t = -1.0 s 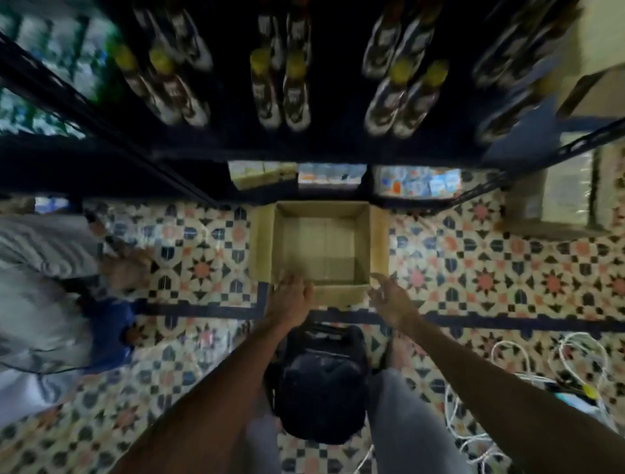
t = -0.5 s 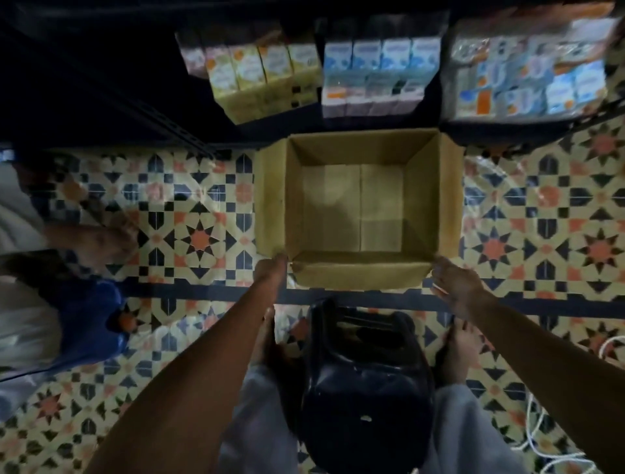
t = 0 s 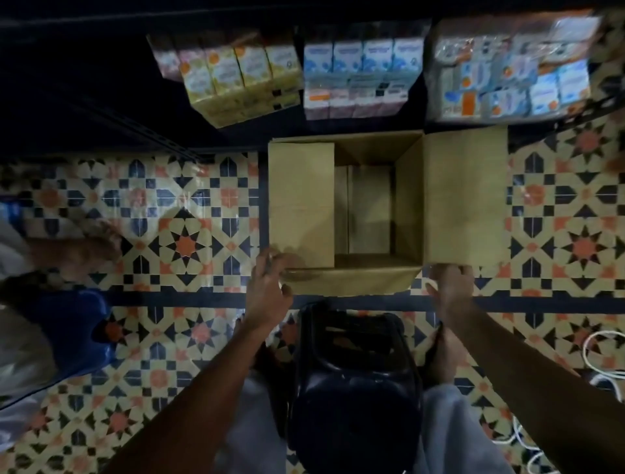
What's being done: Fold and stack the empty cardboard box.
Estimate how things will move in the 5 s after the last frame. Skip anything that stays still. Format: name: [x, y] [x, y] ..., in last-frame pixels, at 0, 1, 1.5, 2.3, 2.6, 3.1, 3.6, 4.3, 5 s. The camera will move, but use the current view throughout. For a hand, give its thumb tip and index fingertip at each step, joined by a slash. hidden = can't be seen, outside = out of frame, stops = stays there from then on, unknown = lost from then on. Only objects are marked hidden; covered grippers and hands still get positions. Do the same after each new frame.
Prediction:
cardboard box printed DO NOT FREEZE: [356, 210] [347, 202] [351, 250] [353, 262] [351, 263] [345, 317] outside hidden hidden
left hand: [281, 288]/[291, 257] [291, 248]/[287, 252] [280, 294]/[265, 297] [281, 206]/[291, 203] [307, 239]/[281, 242] [265, 272]/[246, 278] [439, 384]/[371, 365] unknown
right hand: [437, 272]/[437, 261] [421, 250]/[415, 250] [414, 281]/[425, 289] [412, 294]/[416, 292] [400, 279]/[415, 252] [423, 284]/[441, 280] unknown

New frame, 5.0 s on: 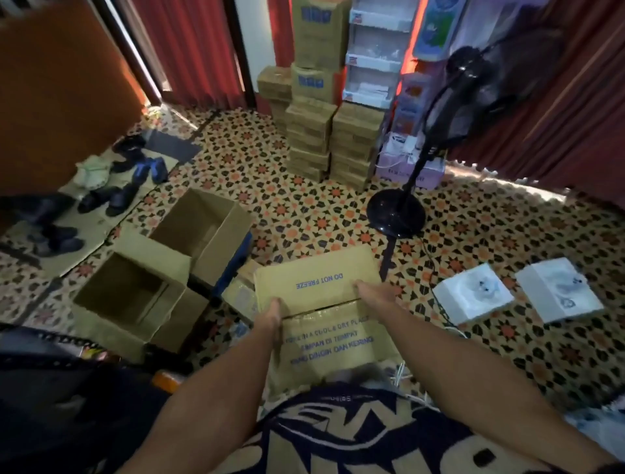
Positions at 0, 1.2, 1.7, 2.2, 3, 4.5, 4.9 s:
cardboard box printed DO NOT FREEZE: [324, 313] [178, 243] [196, 253] [187, 317] [206, 344] [196, 337] [196, 337]
cardboard box printed ATTENTION: [241, 291] [241, 291] [241, 291] [241, 291] [241, 291] [268, 287] [251, 303]
left hand: [278, 300]/[274, 321] [181, 311]/[203, 323] [228, 314]/[253, 325] [228, 350]/[246, 357] [242, 365]/[253, 371] [272, 321]/[287, 319] [253, 342]/[275, 337]
right hand: [351, 283]/[377, 288] [177, 256]/[184, 241] [177, 277]/[171, 268] [180, 328]/[172, 321] [200, 343]/[193, 340] [225, 292]/[221, 287] [202, 306]/[198, 299]

